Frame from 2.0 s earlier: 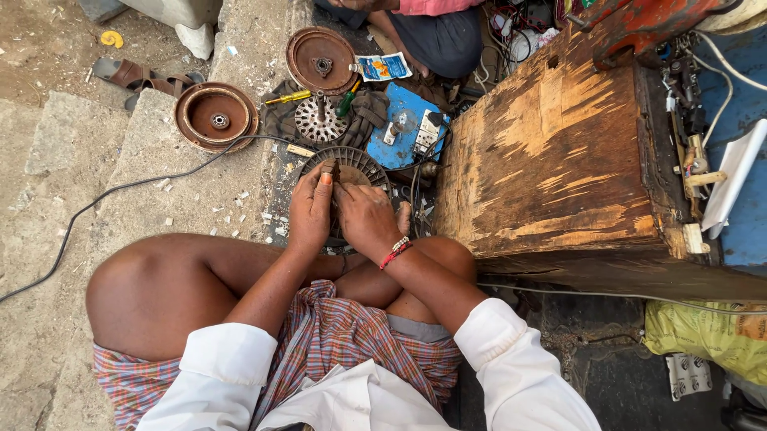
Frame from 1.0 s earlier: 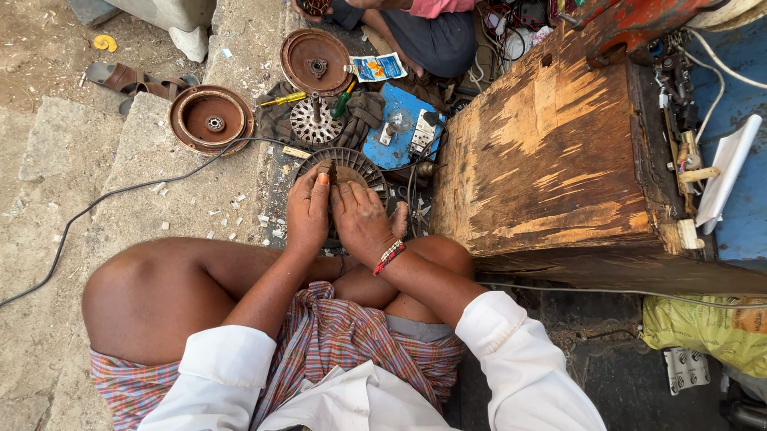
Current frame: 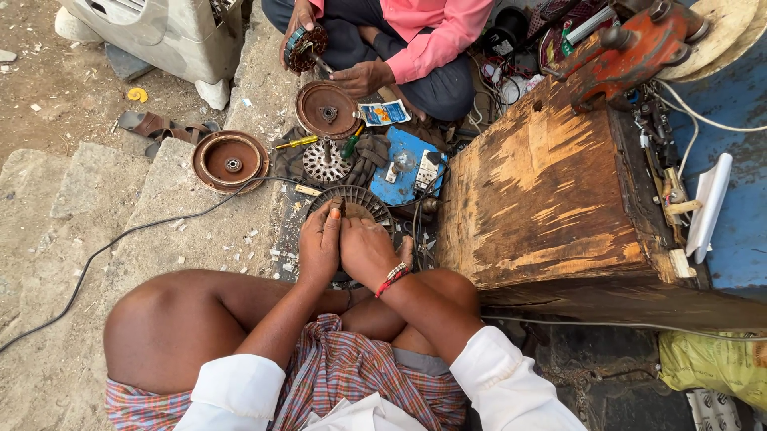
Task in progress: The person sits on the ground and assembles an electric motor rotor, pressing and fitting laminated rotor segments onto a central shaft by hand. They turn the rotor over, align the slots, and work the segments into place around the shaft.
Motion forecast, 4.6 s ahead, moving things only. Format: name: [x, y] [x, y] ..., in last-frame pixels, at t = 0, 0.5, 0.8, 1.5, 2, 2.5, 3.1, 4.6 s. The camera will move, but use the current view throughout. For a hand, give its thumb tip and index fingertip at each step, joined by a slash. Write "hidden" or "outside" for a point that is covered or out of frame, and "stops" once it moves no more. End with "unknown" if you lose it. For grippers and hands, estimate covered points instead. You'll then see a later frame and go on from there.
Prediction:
right hand: [345, 238]/[346, 231] [352, 229]/[352, 213] [351, 243]/[351, 230] [354, 229]/[354, 228] [356, 234]/[357, 230] [350, 227]/[352, 225] [353, 243]/[350, 235] [353, 236]/[356, 235]

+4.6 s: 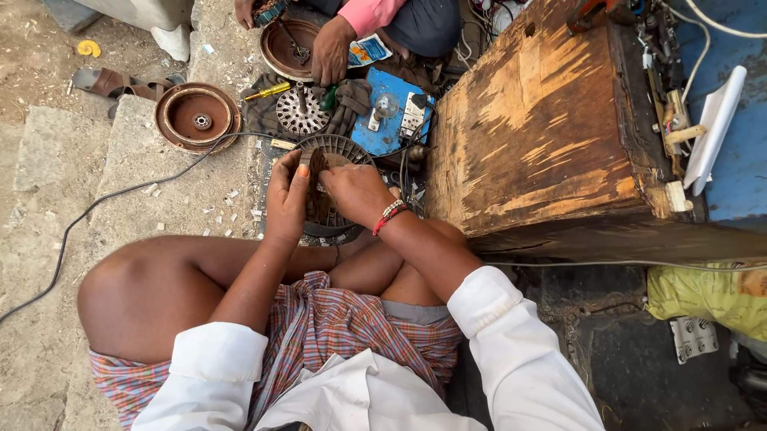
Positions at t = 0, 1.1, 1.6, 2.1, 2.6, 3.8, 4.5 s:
left hand: [301, 170]/[301, 154] [315, 163]/[312, 152] [308, 164]/[309, 154] [314, 164]/[315, 153] [322, 169]/[319, 156] [317, 168]/[317, 157] [303, 161]/[307, 152]
right hand: [328, 187]/[331, 186] [331, 198]/[330, 179] [329, 197]/[326, 179] [335, 201]/[334, 183] [337, 195]/[339, 187] [338, 197]/[340, 194] [325, 190]/[326, 185]

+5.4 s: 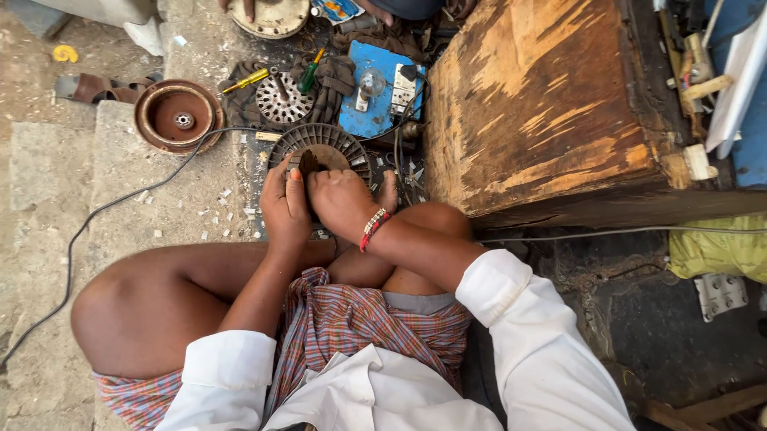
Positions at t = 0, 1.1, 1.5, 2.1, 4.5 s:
small reddish-brown sandpaper piece: hidden hidden hidden [336, 172] [478, 331]
left hand: [295, 169]/[295, 154] [273, 164]/[280, 145] [284, 167]/[286, 149] [289, 160]/[290, 144] [288, 194]/[296, 188]
right hand: [321, 192]/[323, 187] [320, 163]/[313, 165] [312, 175]/[313, 173] [322, 180]/[319, 172] [535, 297]/[553, 296]

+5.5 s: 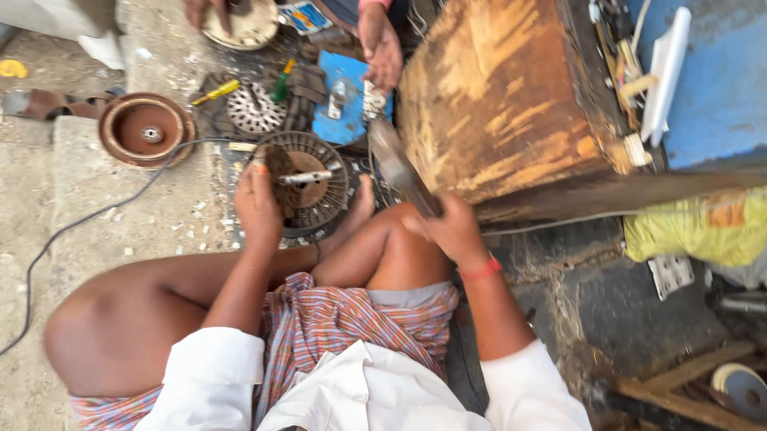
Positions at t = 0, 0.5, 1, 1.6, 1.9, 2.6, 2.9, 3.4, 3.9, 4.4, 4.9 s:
rusty slotted motor rotor with shaft: [280, 181] [273, 170] [276, 169] [275, 186] [275, 193] [249, 166] [254, 168] [270, 180] [277, 184] [300, 198] [302, 196]
small reddish-brown sandpaper piece: [464, 324] [464, 324] [464, 324] [464, 324] [459, 300] [446, 222] [404, 197] [332, 149] [354, 139] [310, 157] [314, 156]
right hand: [411, 221]/[423, 210] [342, 68]/[353, 65] [424, 167]/[419, 160] [489, 306]/[488, 303] [473, 313]/[479, 308] [439, 226]/[445, 223] [391, 203]/[394, 198] [320, 149]/[313, 146] [341, 139]/[341, 124] [311, 157]/[300, 158] [309, 160]/[302, 162]

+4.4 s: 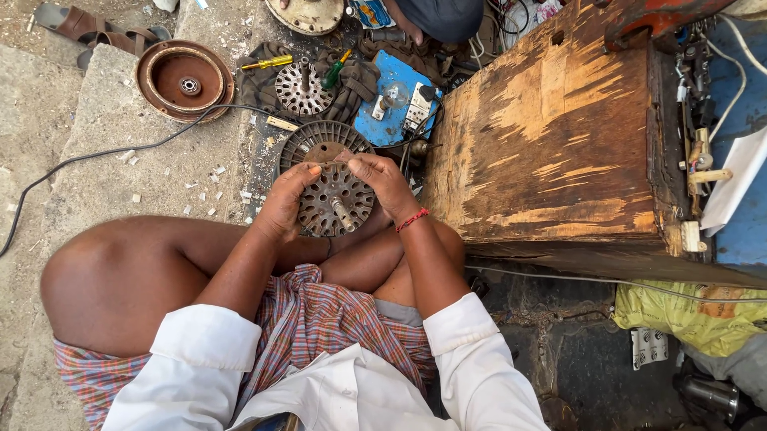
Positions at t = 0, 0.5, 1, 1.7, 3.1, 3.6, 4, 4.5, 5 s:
rusty slotted motor rotor with shaft: [334, 200] [336, 199] [336, 198] [336, 196] [299, 172] [300, 178] [304, 177] stops
left hand: [314, 168]/[323, 168] [319, 165]/[325, 168] [316, 167]/[321, 169] [314, 160]/[326, 166] [285, 153]/[286, 155] [298, 156]/[299, 154] [286, 143]/[300, 147] [293, 147]/[305, 149] [287, 144]/[301, 151]
right hand: [356, 163]/[343, 160] [353, 165]/[344, 165] [353, 165]/[340, 160] [357, 157]/[343, 158] [345, 164]/[339, 152] [329, 192]/[317, 184] [315, 194]/[310, 181] stops

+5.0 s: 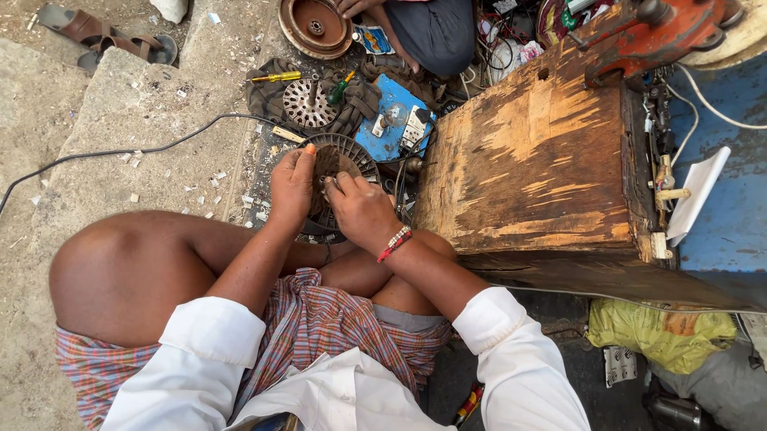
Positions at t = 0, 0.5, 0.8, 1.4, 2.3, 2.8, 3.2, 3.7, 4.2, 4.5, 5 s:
left hand: [308, 150]/[318, 158] [302, 149]/[314, 156] [302, 149]/[314, 157] [299, 148]/[313, 157] [305, 148]/[315, 159] [305, 147]/[314, 158] [312, 156]/[314, 155] [313, 169]/[307, 157] [318, 177]/[313, 163] stops
right hand: [332, 195]/[328, 179] [342, 196]/[339, 181] [336, 192]/[334, 180] [326, 194]/[337, 185] [337, 192]/[343, 186] [335, 192]/[341, 185] [338, 198]/[346, 193] [319, 192]/[332, 205] [325, 208]/[344, 213] [329, 209]/[343, 207] [334, 209]/[344, 205]

